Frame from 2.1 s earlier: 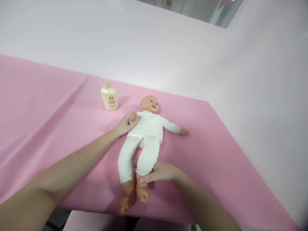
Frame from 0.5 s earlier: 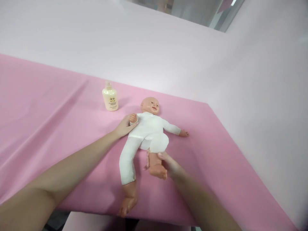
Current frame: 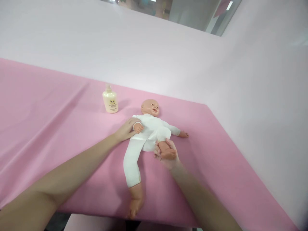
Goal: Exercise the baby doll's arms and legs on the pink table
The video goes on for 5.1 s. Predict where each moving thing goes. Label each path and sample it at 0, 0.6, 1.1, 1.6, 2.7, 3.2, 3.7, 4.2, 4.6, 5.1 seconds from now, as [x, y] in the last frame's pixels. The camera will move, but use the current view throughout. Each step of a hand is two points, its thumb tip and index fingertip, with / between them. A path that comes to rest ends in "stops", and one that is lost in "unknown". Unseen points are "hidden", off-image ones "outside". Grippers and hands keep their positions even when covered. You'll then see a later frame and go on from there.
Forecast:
left hand: [140, 130]/[141, 123] [123, 110]/[124, 112] [130, 115]/[128, 114] [141, 129]/[143, 123] unknown
right hand: [165, 136]/[157, 144] [163, 179]/[147, 177] [165, 199]/[146, 186] [166, 139]/[157, 146] [153, 180]/[141, 175] [164, 184]/[145, 174] [159, 149]/[149, 151] [157, 162]/[145, 162] [153, 174]/[139, 170] [153, 173]/[140, 169]

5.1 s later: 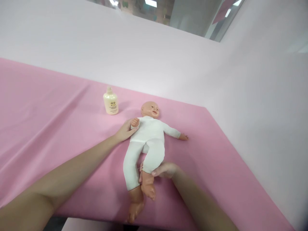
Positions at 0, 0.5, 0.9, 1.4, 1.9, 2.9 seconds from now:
right hand: [152, 176]/[139, 172] [150, 175]/[139, 172] [146, 180]/[139, 175] stops

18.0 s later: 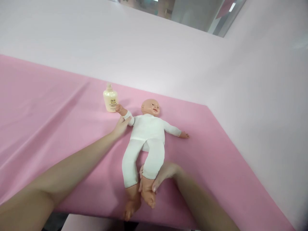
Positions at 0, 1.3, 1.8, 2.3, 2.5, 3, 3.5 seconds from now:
left hand: [132, 115]/[130, 116] [140, 129]/[140, 122] [128, 112]/[129, 114] [133, 116]/[132, 117] [137, 120]/[135, 119] [141, 130]/[141, 122] [141, 128]/[140, 122]
right hand: [156, 195]/[142, 185] [161, 139]/[151, 145] [152, 182]/[141, 183] [155, 173]/[144, 178] [160, 155]/[149, 166] [161, 141]/[153, 154] [158, 151]/[148, 162]

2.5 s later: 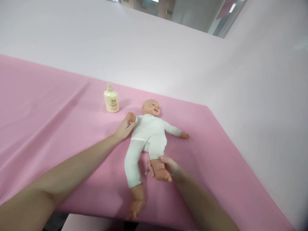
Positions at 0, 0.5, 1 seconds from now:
left hand: [137, 120]/[136, 119] [141, 130]/[141, 123] [141, 128]/[141, 122]
right hand: [160, 156]/[149, 166] [162, 141]/[154, 155] [159, 151]/[149, 162]

